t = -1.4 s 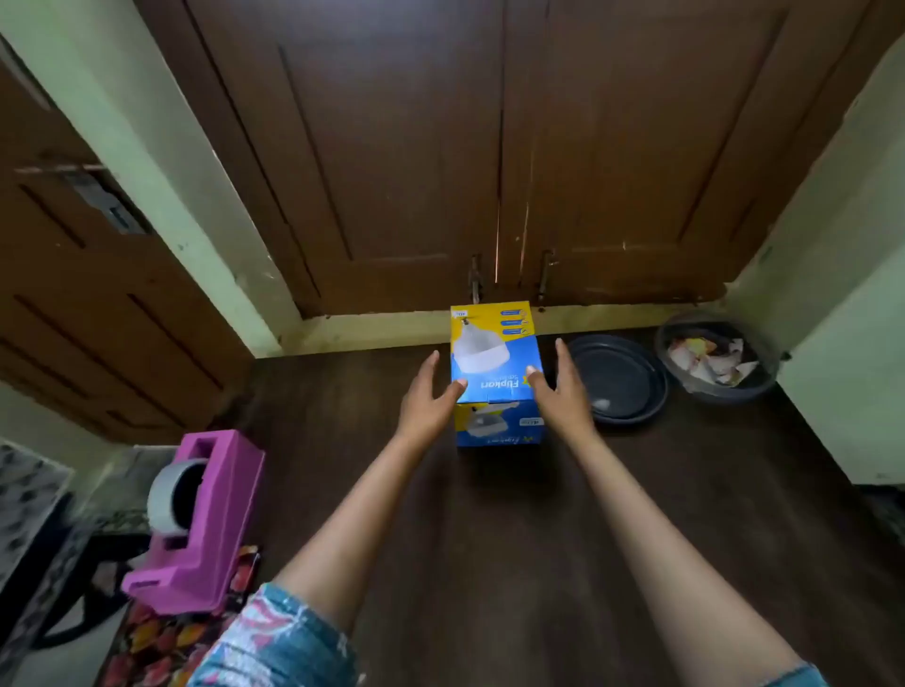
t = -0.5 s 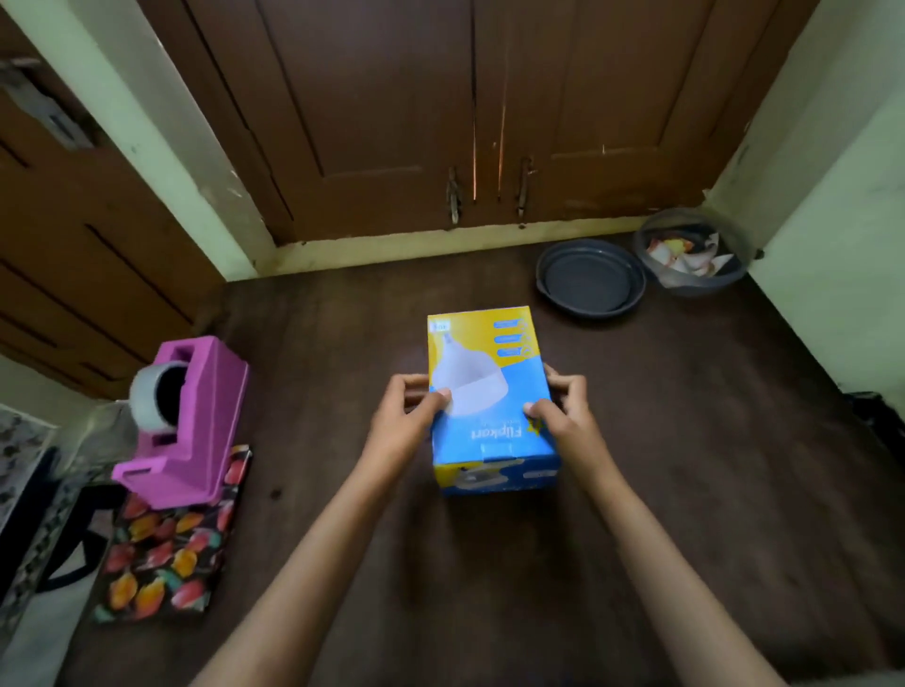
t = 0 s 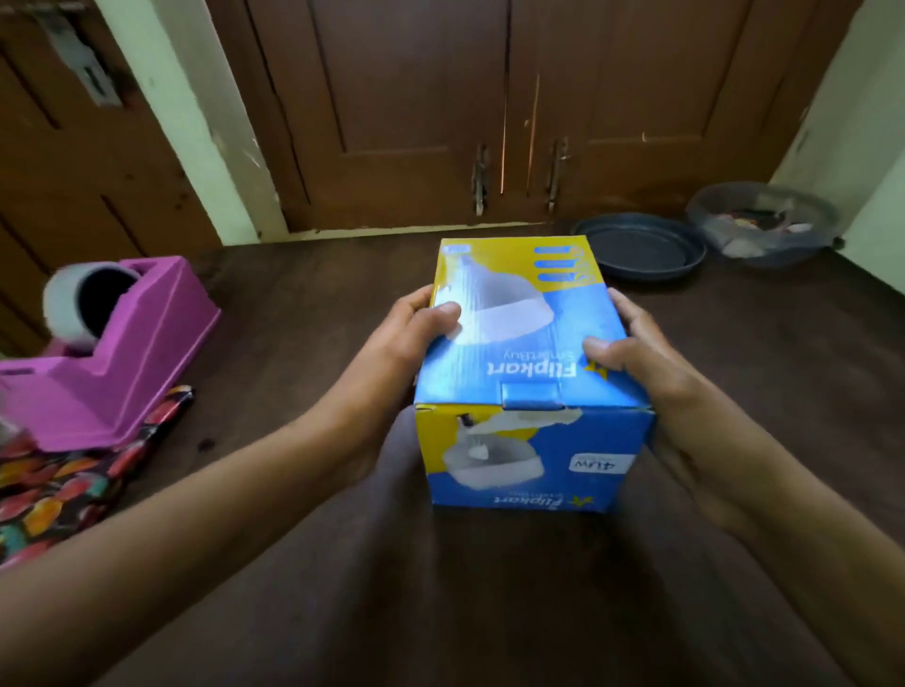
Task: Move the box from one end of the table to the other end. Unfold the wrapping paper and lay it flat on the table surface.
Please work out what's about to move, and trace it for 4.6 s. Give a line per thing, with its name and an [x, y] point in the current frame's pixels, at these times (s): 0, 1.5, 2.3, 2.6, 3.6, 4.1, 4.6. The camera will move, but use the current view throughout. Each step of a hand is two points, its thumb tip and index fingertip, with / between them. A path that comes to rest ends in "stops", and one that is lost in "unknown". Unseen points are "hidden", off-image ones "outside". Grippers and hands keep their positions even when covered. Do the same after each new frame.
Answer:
blue and yellow light bulb box: [526, 371] outside outside stops
tulip-print wrapping paper: [71, 489] [71, 489] [71, 489] [71, 489] [86, 485] [74, 486] [81, 576]
pink tape dispenser: [102, 354] [102, 354] [102, 354] [102, 354] [84, 364] [56, 390] [15, 505]
left hand: [454, 311]/[460, 287] outside outside [498, 490]/[479, 407] [30, 470]/outside [2, 487]/outside outside
right hand: [576, 370]/[568, 290] outside outside outside [43, 402]/[78, 365] [51, 395]/[81, 372] [51, 473]/[99, 435]

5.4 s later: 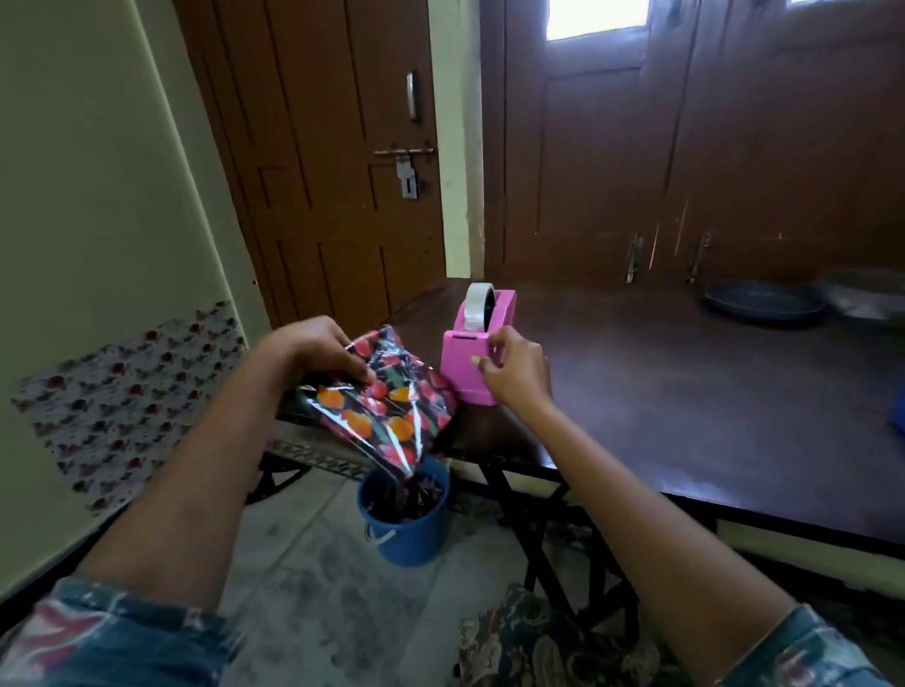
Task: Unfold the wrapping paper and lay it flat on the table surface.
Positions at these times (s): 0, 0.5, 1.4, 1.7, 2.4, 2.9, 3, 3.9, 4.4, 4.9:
tulip-print wrapping paper: [379, 401] [436, 370] [692, 349] [687, 337] [694, 336] [696, 338] [697, 338] [692, 366] [679, 364] [678, 360]
pink tape dispenser: [477, 344] [518, 330] stops
left hand: [375, 384]/[363, 377] [432, 339]/[422, 333] [729, 373]/[710, 360] [712, 388]/[702, 358] [710, 382]/[708, 355] [703, 361]/[706, 355] [701, 358]/[707, 355] [687, 336]/[660, 337] [649, 320]/[641, 321] [610, 326]/[622, 291]
right hand: [478, 355]/[488, 344] [537, 333]/[523, 335] [735, 343]/[722, 337] [743, 328]/[727, 327] [719, 360]/[719, 351] [710, 356]/[718, 353] [712, 357]/[720, 357] [742, 347]/[735, 344] [739, 369]/[748, 363] [760, 328]/[781, 345]

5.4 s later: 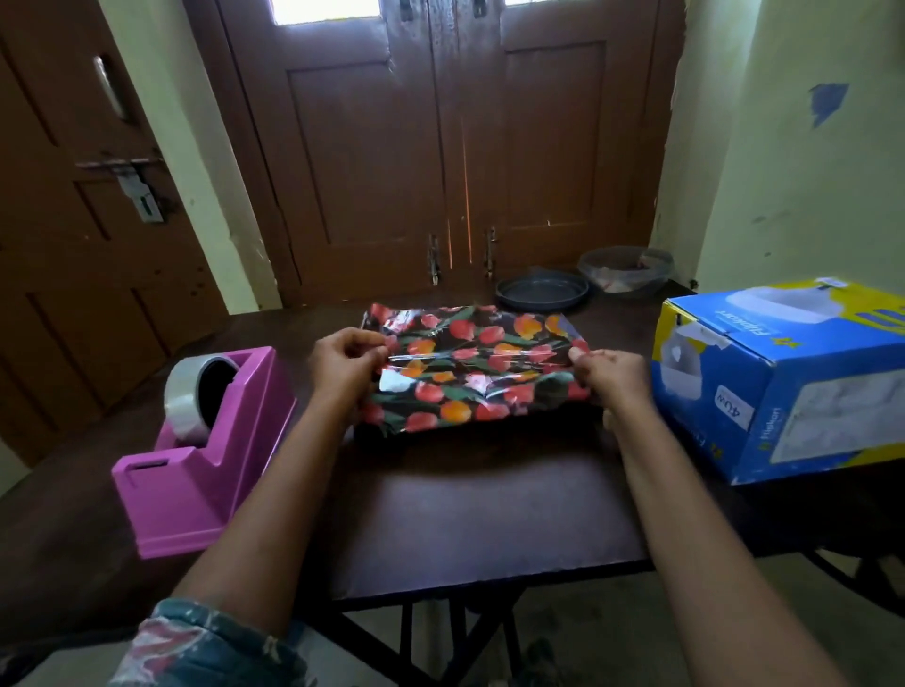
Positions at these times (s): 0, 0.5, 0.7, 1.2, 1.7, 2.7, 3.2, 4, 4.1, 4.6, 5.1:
tulip-print wrapping paper: [474, 368] [448, 332] [438, 298] [460, 326] [467, 331] [448, 341] [476, 366] [456, 363] [463, 366] stops
left hand: [388, 351]/[391, 345] [346, 302]/[336, 283] [359, 263]/[357, 233] [461, 358]/[460, 349] [449, 343]/[452, 345] [346, 332]/[330, 311] [386, 318]/[399, 306] [370, 291]/[373, 264] [381, 292]/[396, 260] [422, 255]/[415, 268] [421, 270]/[431, 249]
right hand: [565, 351]/[565, 359] [554, 326]/[592, 295] [530, 341]/[528, 339] [508, 296]/[463, 324] [501, 326]/[482, 316] [552, 358]/[562, 341] [504, 294]/[520, 316] [527, 316]/[521, 317] [516, 325]/[521, 316] [529, 285]/[529, 297] [541, 302]/[525, 278]

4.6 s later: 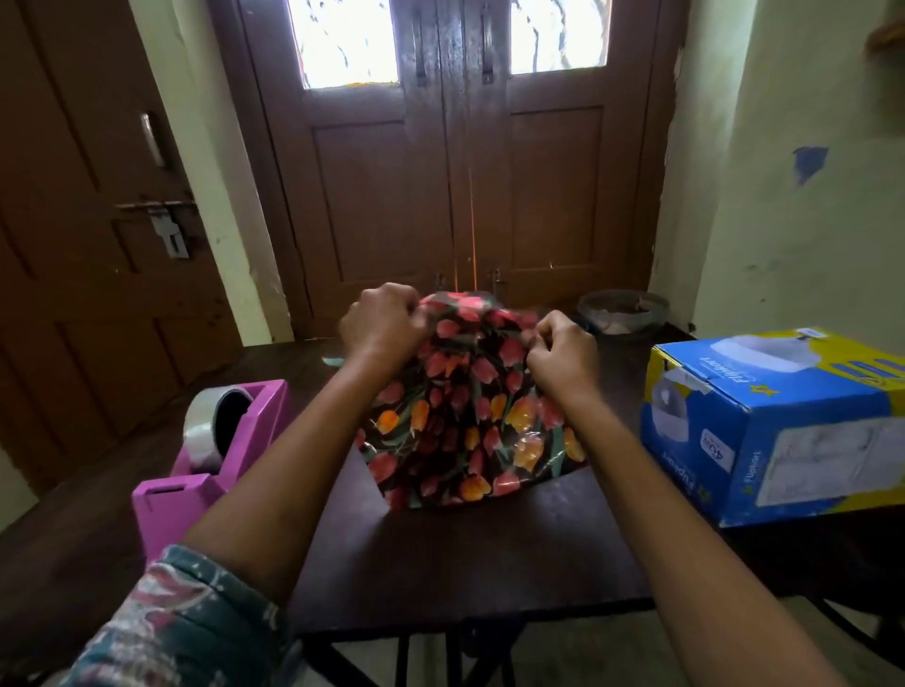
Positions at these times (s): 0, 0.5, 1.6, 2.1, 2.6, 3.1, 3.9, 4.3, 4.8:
tulip-print wrapping paper: [467, 404] [464, 409] [465, 427] [483, 437] [487, 442] [487, 437] [457, 413] [454, 481] [475, 444]
left hand: [428, 299]/[421, 311] [426, 313]/[436, 294] [345, 343]/[334, 326] [374, 370]/[366, 348] [436, 424]/[421, 416] [383, 391]/[367, 386] [367, 331]/[376, 338] [393, 418]/[401, 412] [426, 430]/[411, 405]
right hand: [526, 329]/[527, 339] [537, 345]/[523, 322] [566, 332]/[594, 306] [466, 431]/[476, 402] [469, 440]/[481, 407] [440, 443]/[446, 410] [493, 334]/[496, 323] [511, 522]/[514, 519] [505, 505]/[519, 497]

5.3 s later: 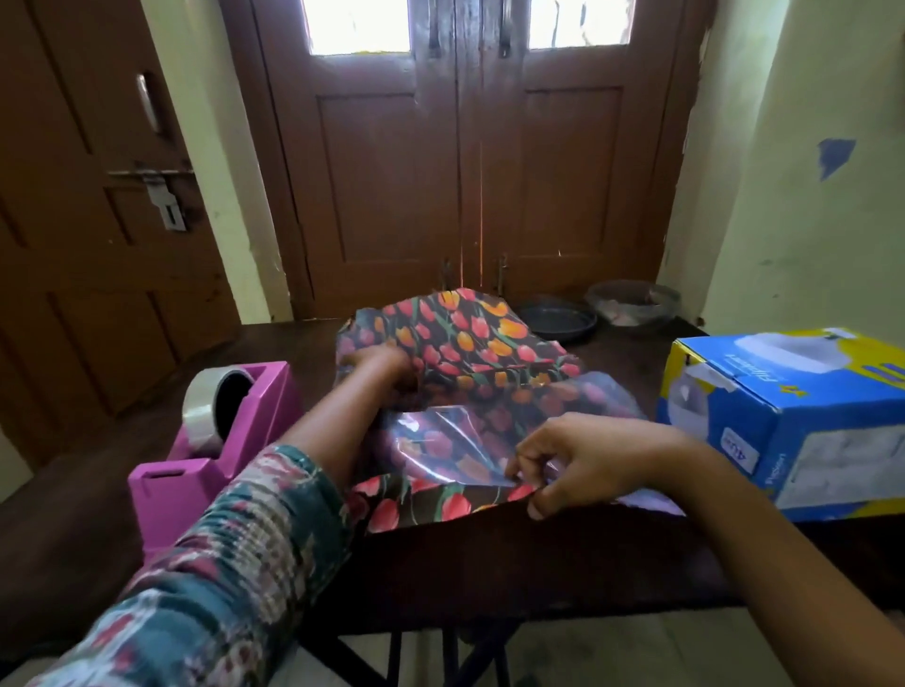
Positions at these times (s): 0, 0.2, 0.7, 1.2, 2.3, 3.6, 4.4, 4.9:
tulip-print wrapping paper: [481, 411] [488, 414] [506, 475] [488, 468] [477, 421] [475, 454] [484, 429] [490, 430]
left hand: [411, 390]/[385, 370] [462, 396]/[461, 391] [459, 382]/[456, 380] [463, 374]/[457, 339] [435, 371]/[441, 354] [384, 382]/[378, 363] [361, 368]/[348, 372] [348, 354]/[337, 365]
right hand: [526, 512]/[543, 496] [512, 511]/[514, 502] [488, 454]/[504, 457] [476, 446]/[474, 409] [489, 372]/[510, 355] [442, 381]/[441, 357] [388, 356]/[393, 352] [388, 360]/[390, 352]

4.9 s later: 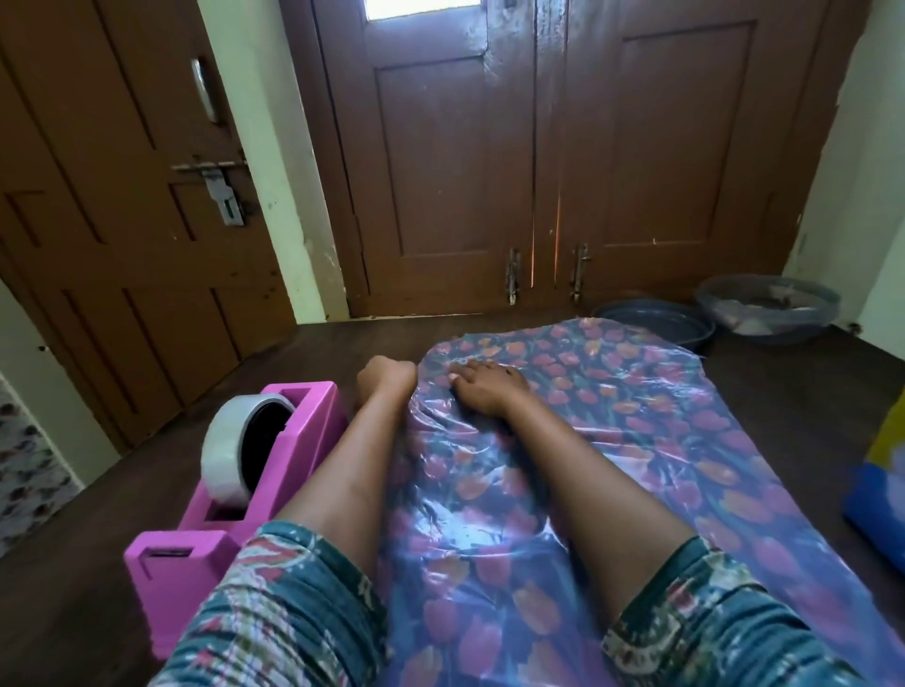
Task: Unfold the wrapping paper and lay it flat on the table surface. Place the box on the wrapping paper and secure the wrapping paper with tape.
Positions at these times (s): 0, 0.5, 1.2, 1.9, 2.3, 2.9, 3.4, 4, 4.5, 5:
blue and yellow light bulb box: [880, 484] [880, 484] [880, 484] [880, 484] outside [595, 402] [562, 430] [567, 446] stops
tulip-print wrapping paper: [587, 482] [594, 501] [615, 598] outside outside outside outside [573, 465] [580, 317] outside
left hand: [405, 367]/[392, 378] [406, 365]/[400, 352] [500, 487]/[476, 441] outside/[838, 386] outside [505, 328]/[516, 367] [459, 340]/[469, 376] [451, 344]/[440, 353] [456, 324]/[440, 332] [392, 299]/[394, 290]
right hand: [451, 374]/[453, 363] [480, 364]/[475, 353] [664, 512]/[671, 455] outside outside [728, 342]/[729, 410] [731, 338]/[702, 404] [653, 329]/[684, 340] [657, 311]/[660, 329] [771, 312]/[785, 300]

